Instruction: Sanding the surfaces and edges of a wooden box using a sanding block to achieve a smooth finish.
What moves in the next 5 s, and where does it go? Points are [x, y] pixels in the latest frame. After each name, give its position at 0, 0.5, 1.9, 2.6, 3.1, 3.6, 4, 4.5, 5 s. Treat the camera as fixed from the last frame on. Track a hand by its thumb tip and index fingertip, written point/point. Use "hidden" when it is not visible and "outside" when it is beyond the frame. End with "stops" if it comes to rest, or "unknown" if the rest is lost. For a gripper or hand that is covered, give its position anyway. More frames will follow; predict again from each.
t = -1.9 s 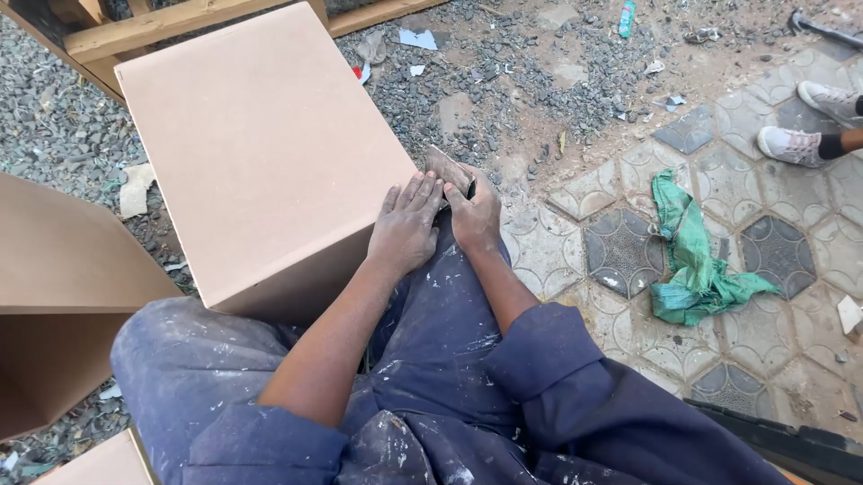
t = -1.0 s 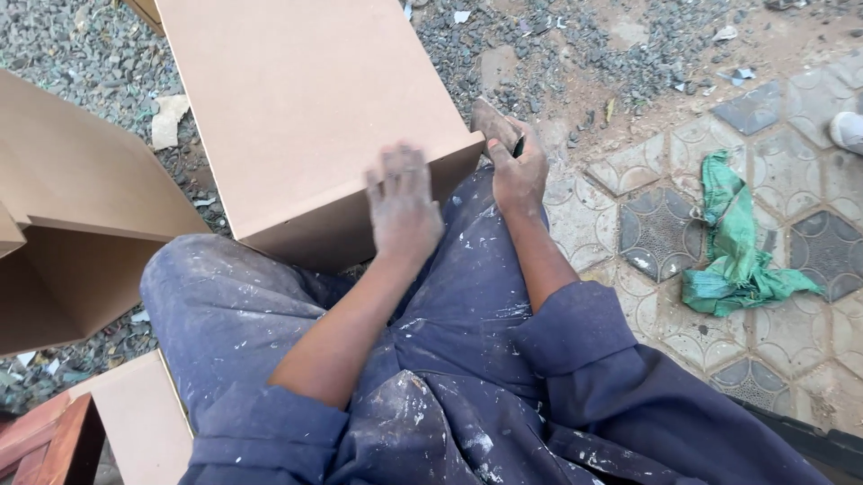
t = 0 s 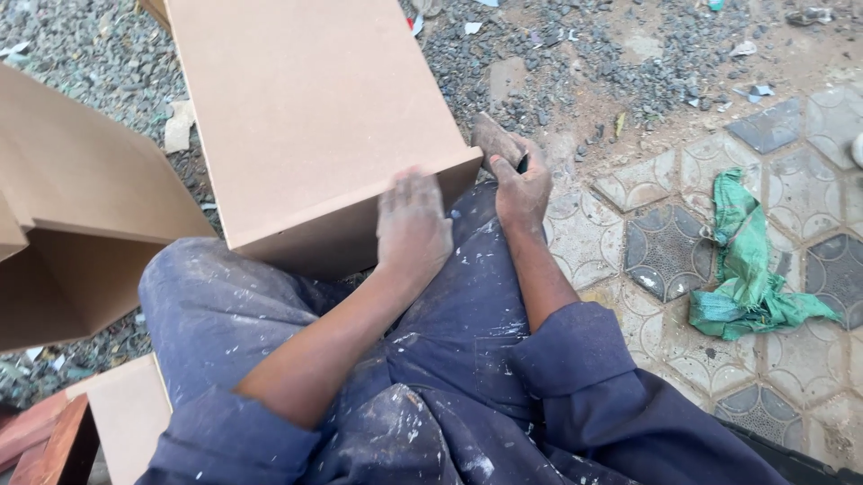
sandpaper-wrapped sanding block: [496, 141] [494, 138] [520, 145] [501, 144] [445, 192] [441, 206] [314, 254] [351, 241] [413, 219]
left hand: [447, 224]/[427, 174] [469, 195]/[481, 169] [396, 234]/[375, 186] [440, 226]/[435, 174] [400, 237]/[386, 188] [307, 235]/[256, 210] [290, 230]/[213, 206] [233, 218]/[228, 204] [225, 225]/[228, 217]
right hand: [495, 159]/[509, 138] [493, 157]/[505, 134] [540, 144]/[547, 143] [484, 167]/[510, 135] [437, 196]/[456, 181] [440, 177]/[448, 162] [292, 231]/[310, 211] [341, 214]/[357, 196] [400, 194]/[416, 179]

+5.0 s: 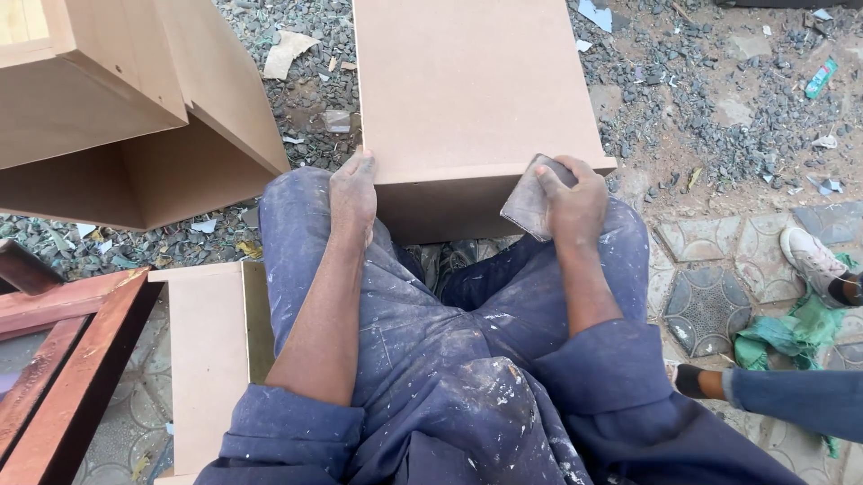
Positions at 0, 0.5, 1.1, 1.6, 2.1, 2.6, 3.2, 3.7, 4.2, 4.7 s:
sandpaper-wrapped sanding block: [538, 198] [402, 210] [480, 233] [622, 180] [645, 182] [648, 184] [650, 187] [646, 187] [658, 187] [653, 183]
left hand: [370, 152]/[365, 146] [377, 162]/[368, 146] [391, 177]/[362, 140] [549, 206]/[568, 167] [543, 200]/[561, 162] [536, 204]/[536, 163] [520, 209]/[522, 156] [579, 192]/[598, 151] [590, 164]/[589, 156] [598, 166]/[596, 158]
right hand: [536, 171]/[553, 162] [386, 183]/[401, 168] [463, 214]/[476, 190] [611, 171]/[655, 157] [655, 175]/[662, 179] [651, 168]/[664, 160] [645, 176]/[688, 184] [655, 175]/[689, 192] [669, 176]/[698, 175] [660, 174]/[690, 170]

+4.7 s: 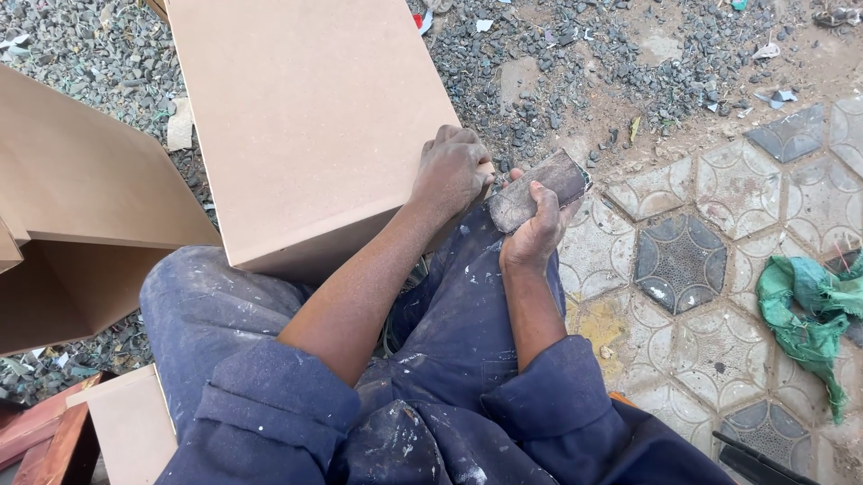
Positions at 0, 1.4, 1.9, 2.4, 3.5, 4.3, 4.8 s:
tan wooden drawer box: [316, 124] [316, 124] [316, 124] [316, 124] [319, 138] [304, 135] [285, 136]
sandpaper-wrapped sanding block: [538, 191] [538, 190] [518, 202] [516, 204] [405, 247] [369, 271] [270, 258]
left hand: [490, 180]/[486, 171] [410, 269]/[398, 213] [367, 281]/[332, 233] [321, 283]/[279, 245] [292, 254]/[263, 262] [233, 231]/[230, 205] [202, 219]/[217, 210]
right hand: [538, 184]/[574, 167] [523, 188]/[571, 167] [499, 198]/[539, 172] [504, 210]/[539, 187] [390, 261]/[404, 237] [354, 280]/[367, 256] [245, 248]/[254, 203]

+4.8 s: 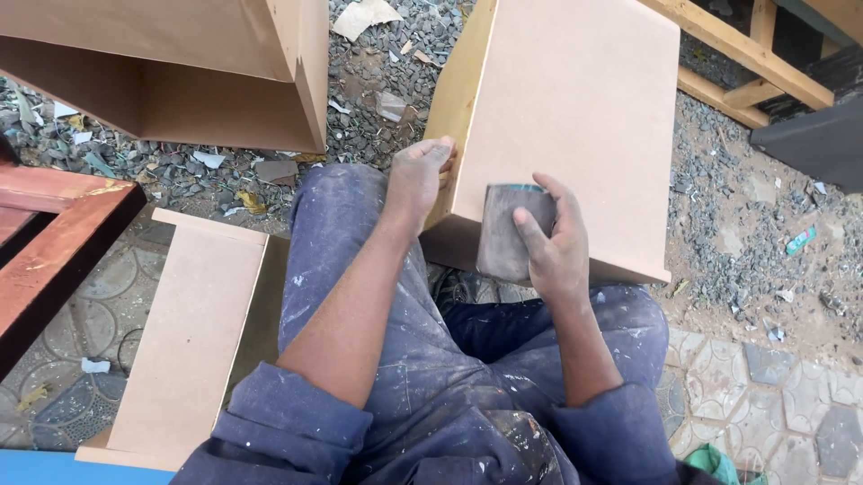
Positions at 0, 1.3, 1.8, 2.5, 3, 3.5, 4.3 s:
sandpaper-wrapped sanding block: [515, 233] [460, 191] [452, 203] [440, 199] [453, 188] [466, 188] [471, 154]
left hand: [452, 142]/[457, 140] [484, 209]/[441, 158] [481, 212]/[436, 169] [466, 187]/[430, 173] [480, 185]/[439, 152] [489, 195]/[452, 148] [495, 160]/[454, 116]
right hand: [514, 212]/[535, 178] [505, 132]/[541, 107] [505, 125]/[539, 102] [509, 126]/[541, 107] [510, 124]/[544, 102] [530, 118]/[544, 100] [539, 123]/[551, 102]

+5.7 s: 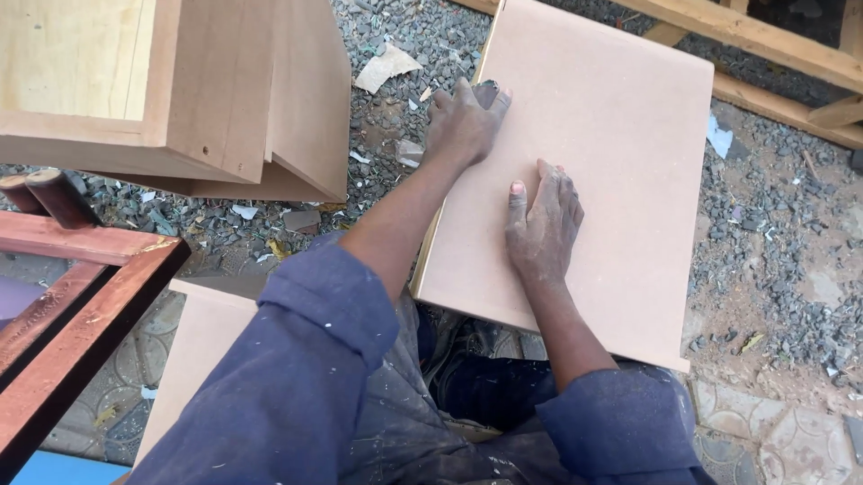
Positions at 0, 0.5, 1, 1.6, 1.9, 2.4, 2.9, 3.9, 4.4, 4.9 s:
tan wooden drawer box: [574, 178] [580, 176] [572, 182] [585, 167] [593, 168] [584, 174] [591, 167] [576, 208] [591, 214] [603, 203]
sandpaper-wrapped sanding block: [480, 102] [472, 143] [451, 191] [498, 70] [480, 107] [444, 254] [496, 94] [481, 202] [460, 225] [489, 207]
left hand: [507, 94]/[461, 84] [500, 139]/[454, 114] [478, 192]/[437, 160] [519, 73]/[475, 48] [512, 113]/[470, 85] [472, 260]/[425, 223] [530, 95]/[473, 71] [505, 211]/[466, 161] [488, 240]/[442, 189] [518, 217]/[468, 164]
right hand: [517, 184]/[539, 164] [520, 189]/[541, 169] [512, 188]/[534, 168] [521, 188]/[543, 165] [524, 183]/[546, 164] [522, 181]/[538, 167] [526, 185]/[543, 166] [534, 219]/[533, 228] [522, 221]/[534, 214] [525, 221]/[534, 213]

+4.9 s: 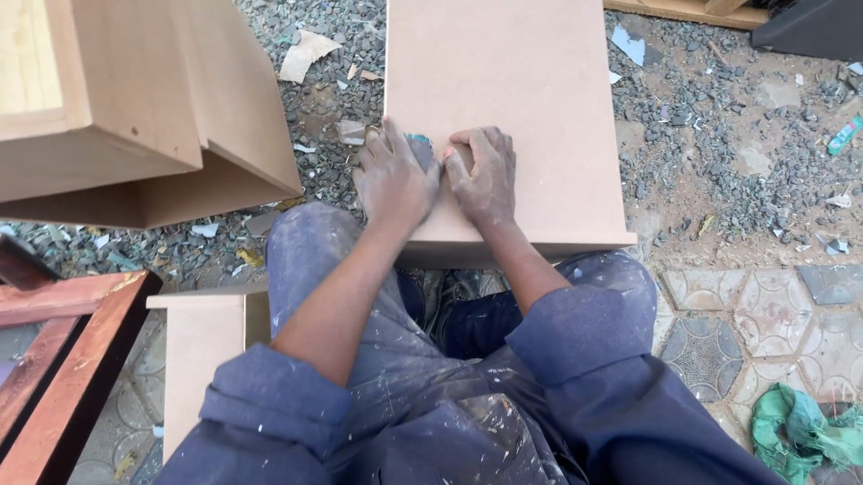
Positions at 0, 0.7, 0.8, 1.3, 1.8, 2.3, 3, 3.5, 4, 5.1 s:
sandpaper-wrapped sanding block: [415, 156] [389, 151] [389, 190] [389, 163] [345, 239] [312, 228] [310, 231] [322, 226] stops
left hand: [444, 157]/[384, 122] [421, 158]/[365, 128] [418, 193]/[363, 163] [418, 158]/[373, 146] [330, 213]/[335, 194] [294, 216]/[281, 189] [272, 220]/[286, 192] [278, 209]/[297, 186] [294, 206]/[314, 186] [271, 209]/[316, 183]
right hand: [446, 154]/[452, 146] [445, 150]/[451, 136] [444, 152]/[452, 136] [438, 181]/[452, 153] [418, 189]/[428, 162] [381, 267]/[371, 217] [402, 269]/[398, 260] [384, 267]/[377, 241] [421, 295]/[418, 240] [391, 305]/[377, 283]

